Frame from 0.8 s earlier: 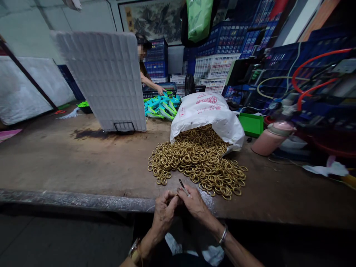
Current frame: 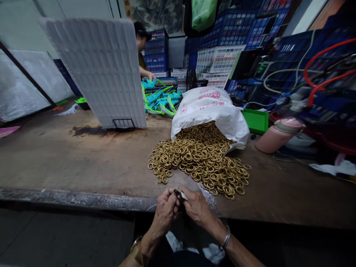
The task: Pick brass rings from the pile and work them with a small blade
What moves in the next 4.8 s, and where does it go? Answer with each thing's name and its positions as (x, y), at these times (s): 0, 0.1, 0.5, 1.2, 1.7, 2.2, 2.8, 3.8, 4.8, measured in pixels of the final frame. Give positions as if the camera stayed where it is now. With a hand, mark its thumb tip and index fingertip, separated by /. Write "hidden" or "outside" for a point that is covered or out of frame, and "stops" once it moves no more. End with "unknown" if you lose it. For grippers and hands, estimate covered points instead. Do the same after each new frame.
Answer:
small blade with white-wrapped handle: (181, 195) (181, 195) (179, 182) (171, 173) (170, 174) (191, 180) (191, 184) (182, 195) (168, 170)
brass ring: hidden hidden hidden hidden hidden (184, 190) (183, 193) (177, 193) hidden
left hand: (177, 191)/(176, 198) (177, 191)/(176, 197) (176, 196)/(177, 201) (167, 194)/(168, 196) (165, 189)/(165, 199) (180, 192)/(181, 189) (184, 192)/(182, 199) (177, 191)/(176, 199) (162, 193)/(166, 194)
right hand: (188, 201)/(182, 200) (187, 202)/(181, 200) (186, 187)/(183, 186) (174, 176)/(172, 174) (174, 177)/(172, 175) (183, 188)/(184, 188) (184, 189)/(186, 194) (192, 203)/(184, 200) (170, 172)/(170, 171)

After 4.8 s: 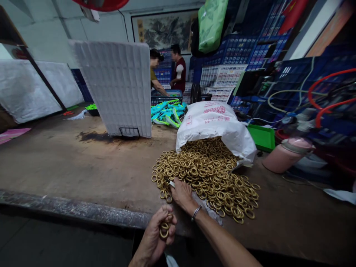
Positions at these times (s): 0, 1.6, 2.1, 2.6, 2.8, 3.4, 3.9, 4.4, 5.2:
small blade with white-wrapped handle: (171, 183) hidden hidden (188, 201) (196, 199) (193, 217) (190, 215) (180, 190) (193, 198)
handful of brass rings: (165, 228) hidden hidden hidden hidden hidden hidden (170, 242) hidden
brass ring: hidden hidden hidden hidden (183, 206) (191, 214) (187, 216) hidden hidden

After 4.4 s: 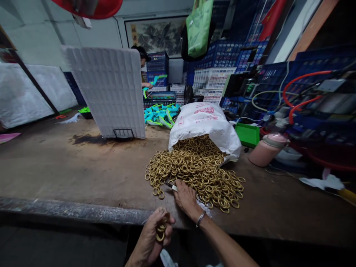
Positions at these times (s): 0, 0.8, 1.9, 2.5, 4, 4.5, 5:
small blade with white-wrapped handle: (172, 187) (184, 193) (187, 203) (181, 213) (171, 192) (190, 214) (189, 205)
brass ring: hidden (181, 201) (179, 211) (176, 210) hidden hidden hidden
brass ring: hidden hidden hidden hidden (169, 196) (183, 215) (182, 212)
left hand: (164, 210)/(167, 214) (175, 207)/(174, 205) (181, 210)/(180, 221) (180, 208)/(176, 216) unknown
right hand: (177, 190)/(176, 185) (183, 196)/(181, 199) (182, 203)/(183, 212) (189, 221)/(180, 217) (173, 195)/(170, 194) (184, 212)/(181, 214) (183, 208)/(185, 217)

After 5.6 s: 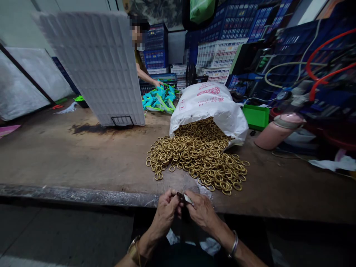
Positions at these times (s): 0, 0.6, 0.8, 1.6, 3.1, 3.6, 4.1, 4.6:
small blade with white-wrapped handle: (185, 198) (181, 182) (172, 170) (178, 178) (189, 186) (183, 196) stops
brass ring: (179, 195) (181, 199) (173, 203) hidden hidden hidden hidden hidden
left hand: (181, 194)/(180, 200) (180, 201)/(180, 207) (172, 199)/(173, 204) (168, 192)/(169, 196) (180, 195)/(181, 204) (178, 192)/(177, 197) (177, 192)/(177, 198) (176, 193)/(175, 202)
right hand: (190, 202)/(186, 204) (186, 186)/(183, 185) (176, 175)/(174, 171) (183, 181)/(183, 174) (182, 190)/(184, 196) (191, 204)/(183, 200) (190, 203)/(183, 198) (188, 204)/(182, 201)

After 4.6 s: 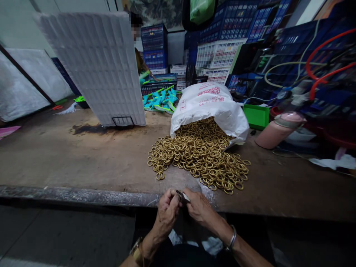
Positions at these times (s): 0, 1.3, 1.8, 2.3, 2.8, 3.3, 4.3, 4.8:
small blade with white-wrapped handle: (184, 197) (179, 187) (187, 182) (187, 185) (187, 184) (180, 194) (161, 177) (174, 177)
handful of brass rings: hidden hidden hidden hidden hidden hidden (160, 212) (159, 202)
brass ring: hidden (173, 189) (179, 190) (178, 191) (179, 193) (174, 193) hidden hidden
left hand: (179, 193)/(178, 201) (173, 188)/(174, 194) (181, 191)/(184, 199) (179, 190)/(178, 200) (177, 193)/(178, 200) (175, 191)/(175, 198) (164, 195)/(167, 198) (160, 187)/(161, 192)
right hand: (190, 204)/(184, 201) (178, 187)/(175, 189) (181, 184)/(182, 196) (180, 189)/(179, 192) (180, 189)/(179, 195) (187, 201)/(181, 199) (168, 181)/(163, 172) (173, 178)/(171, 179)

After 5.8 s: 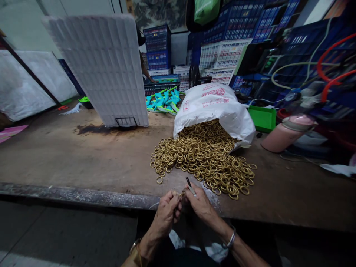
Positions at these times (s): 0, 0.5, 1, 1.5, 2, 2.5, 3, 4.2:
small blade with white-wrapped handle: (190, 186) (182, 197) (173, 173) (167, 173) (193, 185) (189, 186) (190, 185) (181, 188)
brass ring: hidden hidden hidden hidden (181, 192) (181, 195) (182, 196) (181, 200)
left hand: (179, 193)/(179, 202) (177, 192)/(175, 200) (168, 195)/(172, 202) (165, 192)/(166, 198) (181, 190)/(181, 197) (184, 198)/(185, 204) (180, 195)/(181, 202) (178, 199)/(176, 207)
right hand: (185, 189)/(184, 194) (189, 205)/(181, 201) (177, 177)/(175, 175) (175, 175)/(172, 174) (183, 191)/(186, 195) (184, 189)/(184, 193) (184, 188)/(185, 195) (188, 193)/(184, 191)

